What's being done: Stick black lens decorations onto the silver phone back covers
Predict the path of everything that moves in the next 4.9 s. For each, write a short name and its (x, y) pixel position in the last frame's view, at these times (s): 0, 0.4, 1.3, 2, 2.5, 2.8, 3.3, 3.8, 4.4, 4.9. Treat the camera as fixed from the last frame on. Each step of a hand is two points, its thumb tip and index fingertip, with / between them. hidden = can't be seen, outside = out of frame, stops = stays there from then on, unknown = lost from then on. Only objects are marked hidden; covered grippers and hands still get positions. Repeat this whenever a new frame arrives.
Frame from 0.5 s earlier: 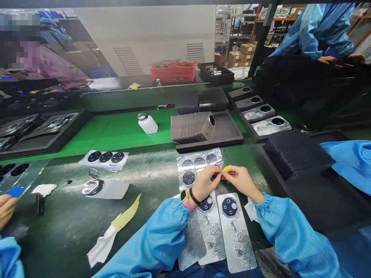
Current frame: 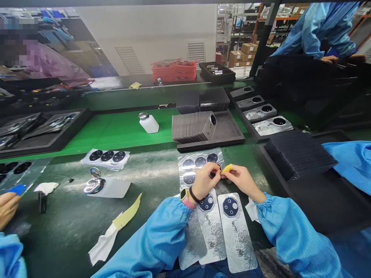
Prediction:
left hand: (217, 170)/(220, 174) (219, 171)/(222, 173) (219, 166)/(219, 168) (225, 166)/(221, 170) (228, 172)/(224, 172) (223, 169)/(222, 171) (221, 171)/(226, 173) (221, 173)/(227, 173) stops
right hand: (220, 173)/(222, 175) (221, 171)/(222, 173) (225, 167)/(230, 164) (222, 168)/(229, 168) (221, 170)/(227, 169) (222, 170)/(231, 166) (222, 171)/(229, 169) stops

